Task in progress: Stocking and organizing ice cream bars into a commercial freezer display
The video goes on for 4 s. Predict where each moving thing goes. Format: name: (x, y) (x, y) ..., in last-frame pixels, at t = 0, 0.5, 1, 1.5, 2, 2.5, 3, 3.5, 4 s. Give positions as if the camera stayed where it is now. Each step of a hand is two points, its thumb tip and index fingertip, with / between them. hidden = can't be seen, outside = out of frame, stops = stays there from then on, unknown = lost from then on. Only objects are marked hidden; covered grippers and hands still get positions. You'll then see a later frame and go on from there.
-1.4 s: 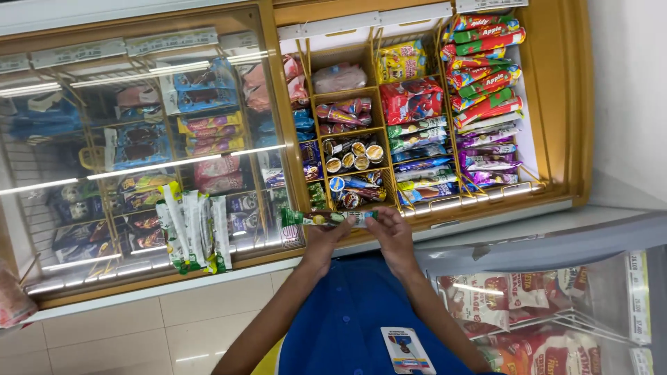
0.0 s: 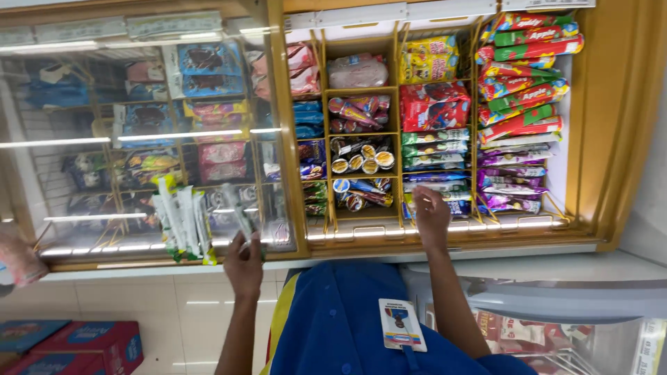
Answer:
green-wrapped ice cream bar: (241, 217) (330, 252) (374, 234) (472, 175) (446, 165) (432, 166) stops
yellow-green wrapped ice cream bar: (202, 226) (202, 226) (202, 226) (202, 226) (202, 226) (202, 226) (204, 221) (275, 266) (348, 244)
left hand: (256, 239)/(247, 231) (308, 279)/(315, 260) (289, 251)/(285, 236) (247, 243)/(208, 230) (246, 247)/(210, 232) (239, 244)/(204, 229) (215, 239)/(197, 226) (259, 274)/(260, 253) (204, 238)/(161, 224)
right hand: (416, 195)/(416, 190) (355, 226)/(360, 214) (402, 240)/(414, 240) (484, 179)/(497, 180) (465, 164)/(478, 162) (448, 162)/(470, 157) (416, 203)/(423, 193) (272, 241)/(279, 224) (371, 244)/(387, 233)

